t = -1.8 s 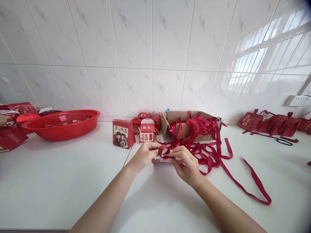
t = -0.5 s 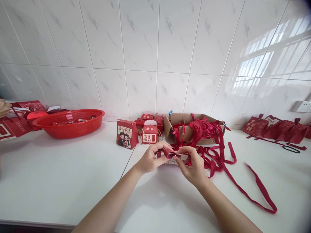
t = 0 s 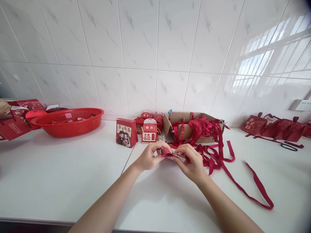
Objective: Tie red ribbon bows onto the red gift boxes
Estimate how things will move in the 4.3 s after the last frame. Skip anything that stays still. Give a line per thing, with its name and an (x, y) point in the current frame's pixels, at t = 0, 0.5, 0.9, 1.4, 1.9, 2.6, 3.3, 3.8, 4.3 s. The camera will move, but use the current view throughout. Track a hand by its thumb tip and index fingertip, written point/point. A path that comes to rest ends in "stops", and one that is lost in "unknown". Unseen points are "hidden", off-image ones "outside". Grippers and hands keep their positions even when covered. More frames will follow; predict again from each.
short red ribbon: (166, 153) (167, 154) (167, 155) (168, 153) (168, 152) (170, 150) (171, 151) (177, 157) (176, 155)
left hand: (168, 154)/(171, 155) (170, 156)/(173, 156) (171, 155)/(174, 157) (171, 153)/(174, 153) (170, 152)/(174, 151) (170, 154)/(169, 145) (171, 153)/(171, 151) (174, 157)/(176, 157) (172, 156)/(176, 155)

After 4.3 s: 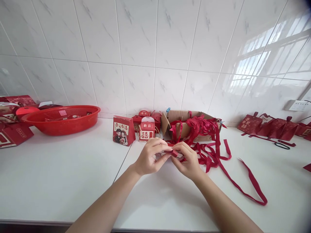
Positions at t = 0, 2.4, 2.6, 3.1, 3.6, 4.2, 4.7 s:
red gift box with couple illustration: (169, 154) (228, 138) (229, 138) (229, 143) stops
short red ribbon: hidden hidden hidden hidden (189, 147) (178, 152) (169, 151)
left hand: (170, 155)/(174, 154) (164, 159)/(162, 142) (164, 160)/(163, 142) (165, 160)/(163, 142) (164, 160)/(163, 141) (165, 159)/(166, 145) (165, 150)/(164, 151)
right hand: (172, 155)/(172, 154) (219, 140)/(233, 140) (217, 140)/(232, 141) (190, 151)/(185, 146) (192, 142)/(189, 142) (179, 151)/(174, 151) (171, 152)/(171, 155)

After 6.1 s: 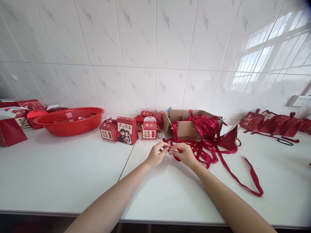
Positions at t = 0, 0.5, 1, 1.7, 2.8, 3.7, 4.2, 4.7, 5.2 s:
red gift box with couple illustration: (126, 131) (126, 131) (126, 131) (126, 131) (138, 126) (174, 156) stops
short red ribbon: (171, 150) (172, 152) (173, 155) (177, 160) (180, 151) (172, 140) stops
left hand: (169, 147)/(171, 148) (171, 149)/(171, 151) (174, 154)/(172, 154) (175, 155)/(173, 158) (131, 128)/(134, 128) (166, 140)/(166, 143) (168, 142)/(166, 147) (168, 143)/(166, 148) (166, 141)/(164, 145)
right hand: (169, 151)/(171, 153) (173, 152)/(172, 152) (176, 153)/(179, 157) (174, 157)/(177, 158) (182, 145)/(181, 146) (177, 145)/(178, 144) (174, 147)/(175, 146) stops

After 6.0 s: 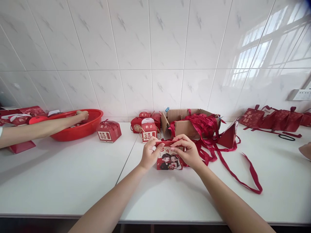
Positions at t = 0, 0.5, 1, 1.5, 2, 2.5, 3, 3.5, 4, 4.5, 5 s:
red gift box with couple illustration: (169, 157) (170, 157) (168, 153) (174, 146) (173, 147) (168, 148) (174, 146) (176, 146) (167, 147) stops
short red ribbon: (166, 143) (168, 145) (166, 147) (169, 141) (163, 138) (159, 150) (160, 141) (164, 144) (164, 146) (162, 146) (164, 147)
left hand: (163, 143)/(162, 147) (165, 146)/(166, 148) (171, 150)/(160, 138) (162, 142)/(159, 143) (151, 134)/(150, 135) (162, 141)/(163, 142) (153, 138)/(148, 137) (160, 144)/(161, 143) (156, 141)/(159, 141) (159, 143)/(163, 142) (165, 146)/(168, 144)
right hand: (171, 149)/(171, 148) (173, 146)/(178, 138) (168, 147)/(173, 149) (181, 137)/(186, 139) (176, 142)/(179, 143) (167, 151)/(169, 153) (179, 140)/(182, 142) (180, 140)/(182, 142) (170, 149)/(172, 151) stops

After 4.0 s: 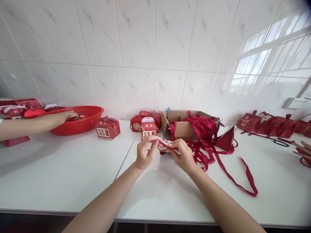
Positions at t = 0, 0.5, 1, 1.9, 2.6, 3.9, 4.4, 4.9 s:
left hand: (156, 140)/(160, 139) (159, 142)/(164, 141) (165, 145)/(168, 143) (165, 145)/(167, 145) (166, 145)/(168, 148) (165, 148)/(167, 149) (167, 148)/(168, 149) (164, 152)/(170, 144)
right hand: (170, 148)/(172, 150) (169, 150)/(169, 151) (170, 148)/(171, 151) (169, 149)/(170, 151) (169, 149)/(170, 152) (170, 150)/(167, 147) (171, 150)/(168, 149) (170, 150)/(165, 148)

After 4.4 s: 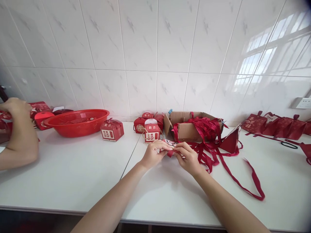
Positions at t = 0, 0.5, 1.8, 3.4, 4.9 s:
red gift box with couple illustration: (170, 147) (171, 152) (171, 146) (290, 160) (253, 134)
long tangled red ribbon: (206, 155) (206, 155) (206, 155) (206, 155) (189, 148)
left hand: (171, 150)/(172, 151) (168, 154)/(174, 146) (174, 153)/(168, 135) (167, 146)/(167, 145) (168, 146)/(167, 145)
right hand: (175, 152)/(172, 151) (174, 152)/(169, 151) (177, 149)/(173, 149) (264, 162)/(301, 170) (172, 151)/(176, 145)

